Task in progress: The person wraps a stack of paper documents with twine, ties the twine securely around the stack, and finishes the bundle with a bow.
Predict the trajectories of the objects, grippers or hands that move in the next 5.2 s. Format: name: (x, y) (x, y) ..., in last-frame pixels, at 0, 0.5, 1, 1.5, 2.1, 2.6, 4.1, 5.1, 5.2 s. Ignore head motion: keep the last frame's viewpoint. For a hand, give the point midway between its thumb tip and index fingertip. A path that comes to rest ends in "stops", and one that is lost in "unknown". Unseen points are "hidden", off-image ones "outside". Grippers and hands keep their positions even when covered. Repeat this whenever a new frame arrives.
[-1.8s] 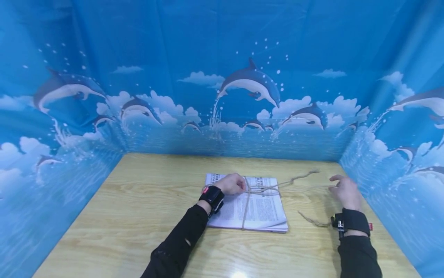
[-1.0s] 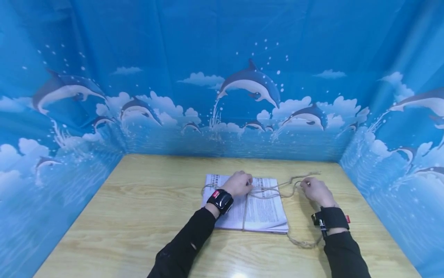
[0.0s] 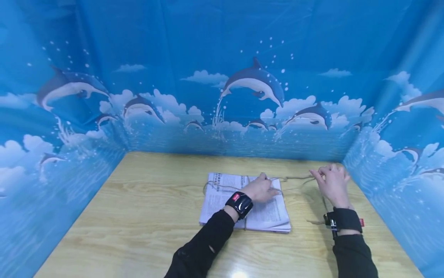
brown twine: (276, 183) (254, 189) (250, 189) (250, 189) (248, 188) (249, 188) (247, 194) stops
left hand: (271, 191) (245, 181) (235, 185) (217, 176) (208, 184) (216, 188) (199, 191) (203, 189) (207, 187)
right hand: (315, 176) (320, 177) (321, 178) (322, 179) (293, 181) (258, 193) (266, 199) (273, 199) (272, 201)

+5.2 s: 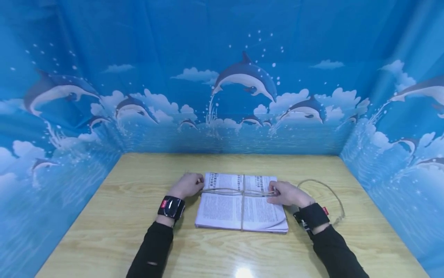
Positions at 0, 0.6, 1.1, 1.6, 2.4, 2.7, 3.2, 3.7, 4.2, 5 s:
stack of printed papers: (241, 201) (241, 201) (241, 199) (237, 196) (236, 200) (235, 199) (236, 198) (236, 195) stops
brown twine: (243, 192) (243, 191) (241, 187) (238, 187) (232, 187) (232, 188) (238, 188) (239, 188) (234, 186) (233, 185)
left hand: (202, 186) (212, 190) (207, 178) (206, 178) (201, 200) (201, 196) (199, 191) (205, 186) (198, 187) (195, 175)
right hand: (269, 197) (267, 196) (265, 197) (269, 214) (261, 194) (261, 191) (270, 188) (268, 192) (263, 188) (262, 180)

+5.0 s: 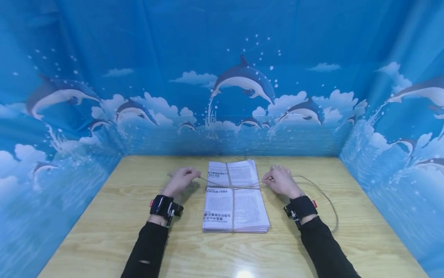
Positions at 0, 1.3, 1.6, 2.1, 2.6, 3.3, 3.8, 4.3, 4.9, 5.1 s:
left hand: (195, 177) (200, 176) (198, 167) (217, 157) (225, 155) (220, 160) (224, 163) (231, 175) stops
right hand: (262, 181) (264, 168) (256, 164) (241, 162) (226, 168) (232, 168) (233, 168) (233, 166) (238, 165) (241, 165)

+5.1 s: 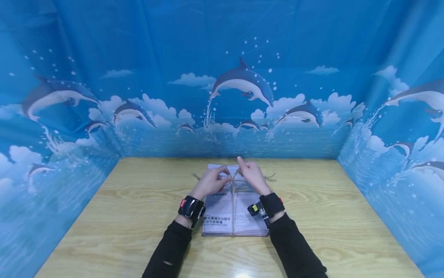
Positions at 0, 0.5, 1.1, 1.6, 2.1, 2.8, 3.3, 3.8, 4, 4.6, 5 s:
left hand: (230, 177) (236, 178) (230, 181) (230, 177) (230, 174) (214, 165) (194, 170) (180, 176) (176, 170) (165, 180) (156, 188)
right hand: (240, 167) (239, 167) (247, 162) (244, 165) (241, 162) (247, 163) (262, 171) (269, 176) (268, 176) (270, 176) (272, 177)

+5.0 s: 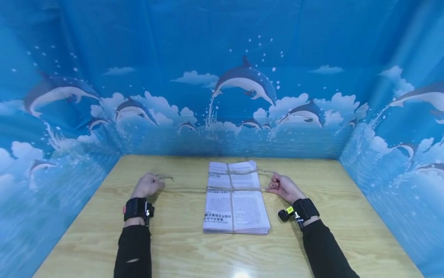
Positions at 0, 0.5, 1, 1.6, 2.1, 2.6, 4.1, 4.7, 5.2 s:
left hand: (157, 186) (164, 178) (196, 177) (213, 187) (209, 187) (205, 194) (203, 169) (206, 173) (214, 165)
right hand: (274, 176) (273, 176) (257, 189) (257, 186) (258, 189) (261, 192) (264, 179) (248, 191) (247, 188)

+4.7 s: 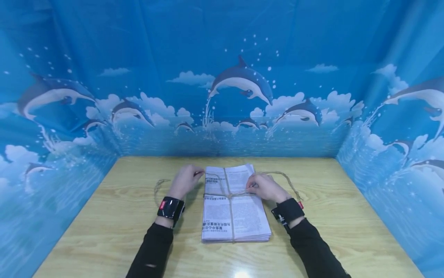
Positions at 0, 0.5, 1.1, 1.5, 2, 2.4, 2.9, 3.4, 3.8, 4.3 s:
left hand: (204, 173) (211, 165) (217, 169) (212, 164) (221, 160) (223, 164) (222, 162) (220, 161) stops
right hand: (246, 191) (245, 188) (239, 188) (239, 169) (253, 156) (253, 152) (225, 155) (219, 178) (221, 184) (219, 188)

